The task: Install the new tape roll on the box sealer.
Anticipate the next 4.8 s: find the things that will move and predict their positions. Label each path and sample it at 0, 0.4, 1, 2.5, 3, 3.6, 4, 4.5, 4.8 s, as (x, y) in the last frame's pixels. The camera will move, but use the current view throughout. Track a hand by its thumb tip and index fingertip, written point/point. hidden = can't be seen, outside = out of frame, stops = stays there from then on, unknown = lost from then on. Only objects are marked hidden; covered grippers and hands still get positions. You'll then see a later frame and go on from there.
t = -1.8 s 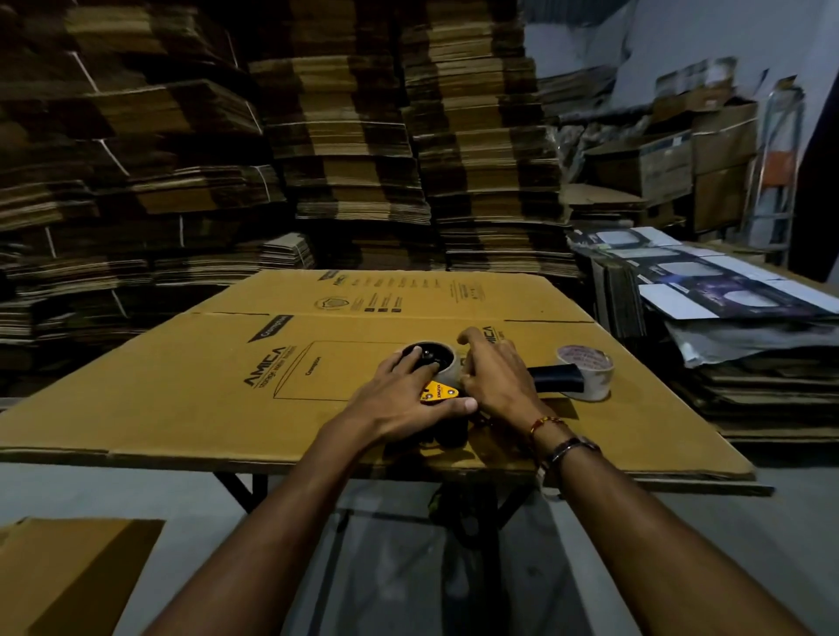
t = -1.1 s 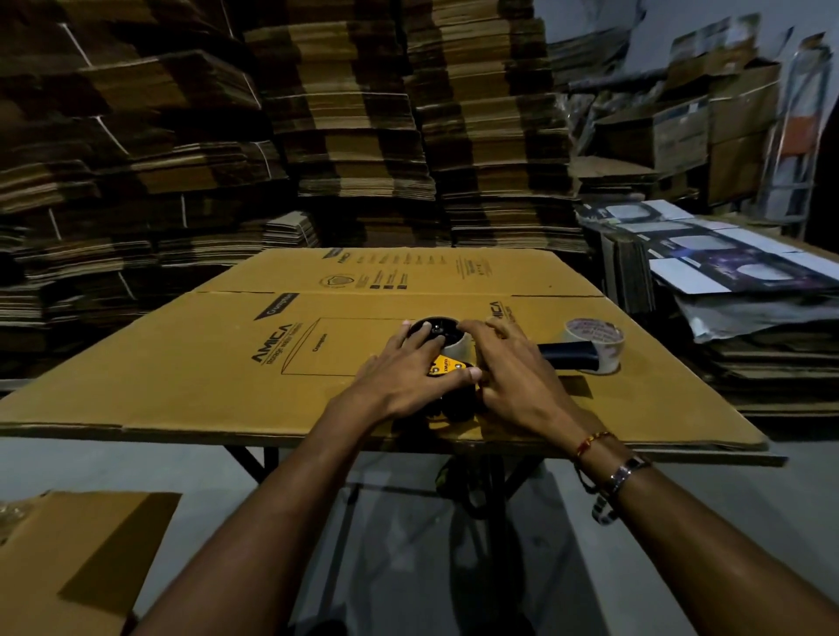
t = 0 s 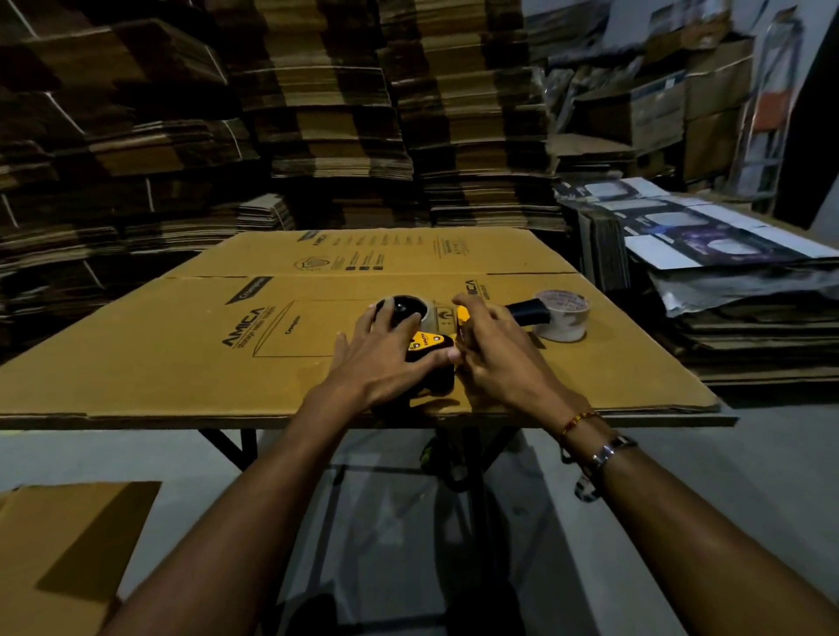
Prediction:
yellow and black tape dispenser with clear tape roll: (439, 336) (442, 334) (446, 336) (450, 332) (450, 332) (430, 346) stops
left hand: (455, 353)/(421, 312) (451, 376)/(434, 314) (427, 390)/(435, 316) (465, 380)/(445, 384) (443, 378)/(436, 363) (381, 378)/(376, 381) (382, 382)/(375, 384) (355, 381)/(347, 387) (348, 372)/(339, 382)
right hand: (465, 348)/(453, 291) (467, 349)/(462, 299) (479, 351)/(480, 307) (465, 390)/(481, 323) (464, 395)/(476, 323) (479, 356)/(476, 311) (474, 351)/(475, 325) stops

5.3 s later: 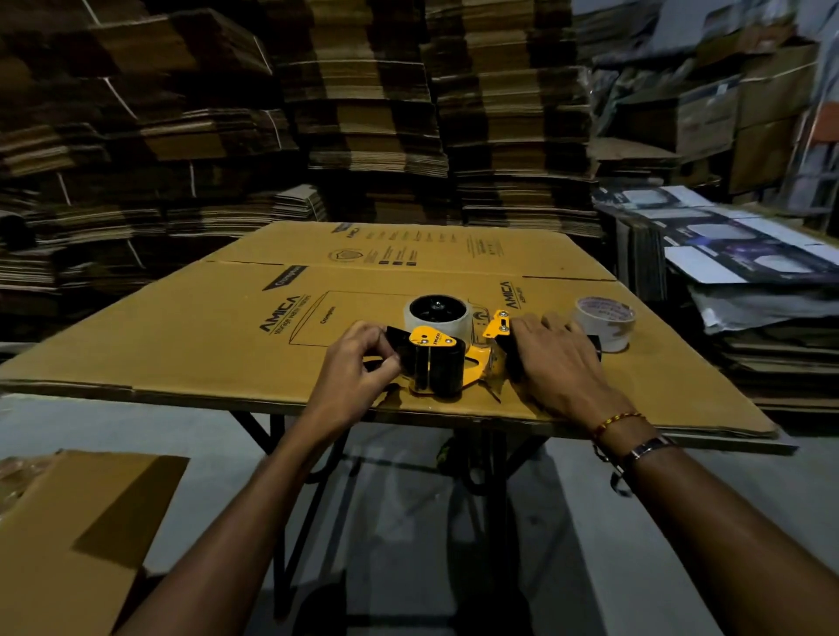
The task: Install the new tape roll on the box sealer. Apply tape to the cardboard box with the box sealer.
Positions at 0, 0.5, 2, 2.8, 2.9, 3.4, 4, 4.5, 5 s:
yellow and black tape dispenser with clear tape roll: (463, 346) (462, 346) (449, 351) (454, 350) (456, 350) (460, 337) (443, 305) (470, 286) (479, 325)
left hand: (392, 360)/(391, 366) (396, 357)/(392, 364) (391, 345)/(387, 351) (392, 349)/(394, 353) (393, 346)/(393, 351) (390, 326)/(391, 330) (377, 315)/(386, 314) (409, 297)/(411, 291) (446, 313)/(440, 319)
right hand: (507, 352)/(512, 330) (512, 356)/(511, 352) (467, 367)/(465, 357) (472, 316)/(474, 321) (480, 300)/(490, 309) (465, 293)/(474, 329) (454, 287)/(454, 309) (479, 271)/(508, 256) (469, 335)/(540, 295)

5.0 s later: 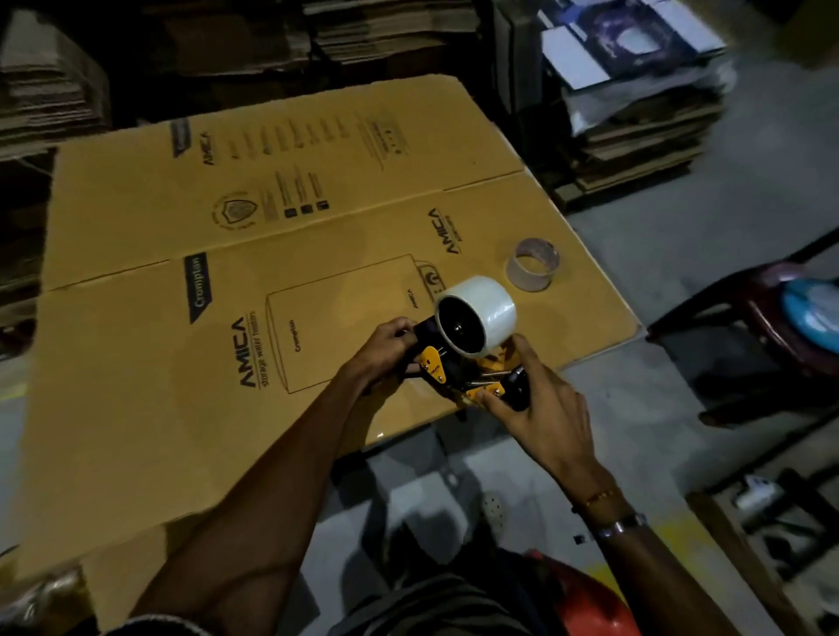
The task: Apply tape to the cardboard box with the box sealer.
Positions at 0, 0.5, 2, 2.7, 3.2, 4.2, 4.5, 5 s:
yellow and black tape dispenser with clear tape roll: (472, 357) (467, 376) (460, 388) (455, 352) (473, 383) (476, 402) (493, 418) (502, 431)
left hand: (429, 332)/(424, 337) (418, 356)/(431, 344) (425, 409)/(433, 362) (433, 401)/(436, 362) (446, 409)/(444, 386) (440, 424)/(445, 377) (439, 423)/(448, 372) (425, 428)/(452, 395)
right hand: (482, 393)/(519, 333) (471, 419)/(515, 359) (463, 429)/(515, 369) (468, 394)/(508, 335) (487, 428)/(526, 365) (489, 442)/(527, 380) (505, 463)/(545, 400) (506, 485)/(542, 427)

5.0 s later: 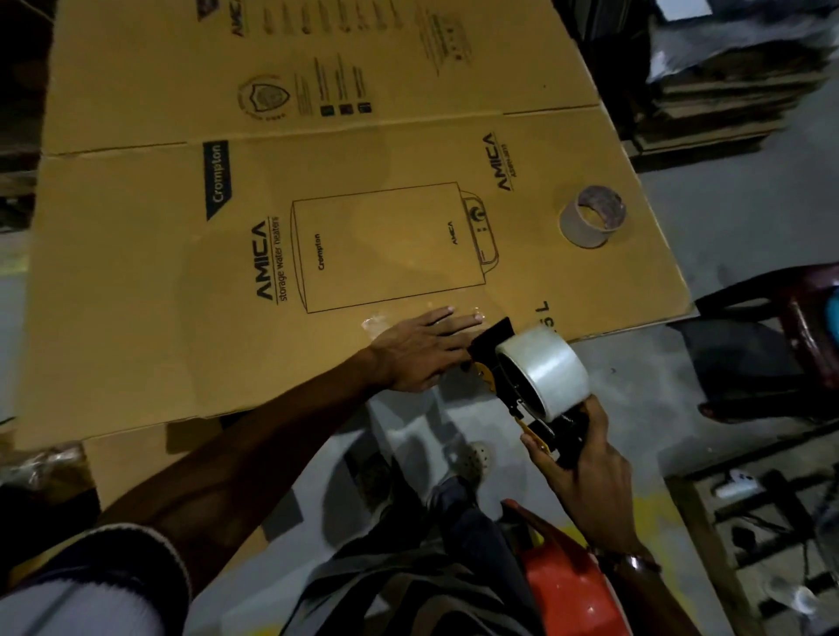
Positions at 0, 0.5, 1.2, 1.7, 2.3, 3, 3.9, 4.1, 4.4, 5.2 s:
yellow and black tape dispenser with clear tape roll: (531, 389) (527, 391) (555, 436) (570, 461) (586, 427) (527, 307) (589, 103) (580, 101) (541, 107) (455, 98)
left hand: (446, 372)/(479, 343) (451, 373)/(489, 324) (457, 373)/(490, 329) (463, 374)/(492, 328) (466, 333)/(471, 327) (438, 256)/(438, 263) (468, 232)/(455, 208) (445, 219)/(448, 211) (421, 219)/(421, 217) (382, 204)/(377, 202)

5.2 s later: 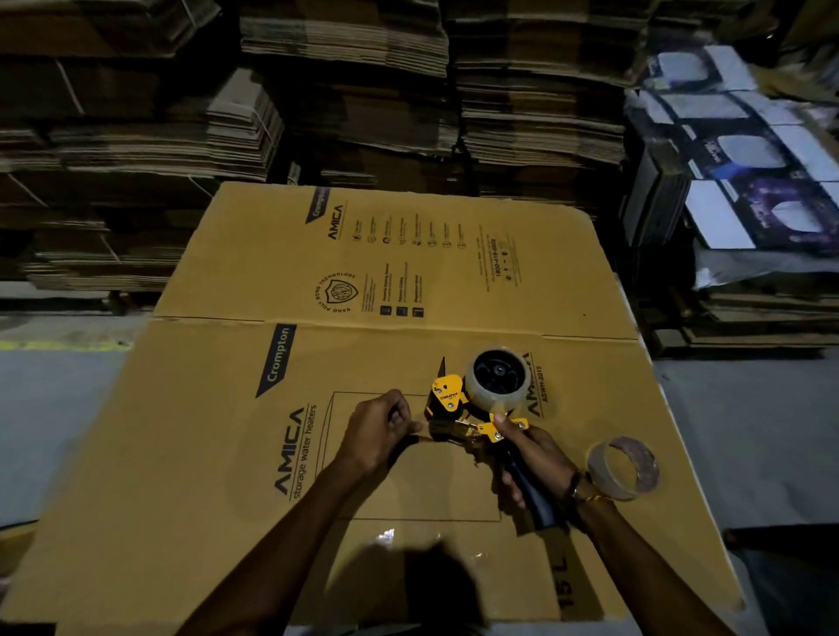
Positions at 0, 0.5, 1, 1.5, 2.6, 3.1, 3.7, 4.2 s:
yellow and black tape dispenser with clear tape roll: (481, 410) (481, 375) (486, 367) (468, 346) (468, 346) (468, 346) (477, 373) (482, 376)
left hand: (411, 424)/(405, 423) (429, 406)/(424, 412) (414, 390)/(403, 392) (412, 381)/(405, 386) (396, 381)/(400, 388) (411, 378)/(414, 379) (407, 353)/(417, 347) (399, 381)/(405, 382)
right hand: (497, 415)/(491, 442) (502, 382)/(500, 409) (509, 377)/(510, 399) (416, 369)/(418, 364) (410, 374)/(392, 367) (419, 369)/(409, 367) (502, 358)/(508, 343) (484, 426)/(503, 394)

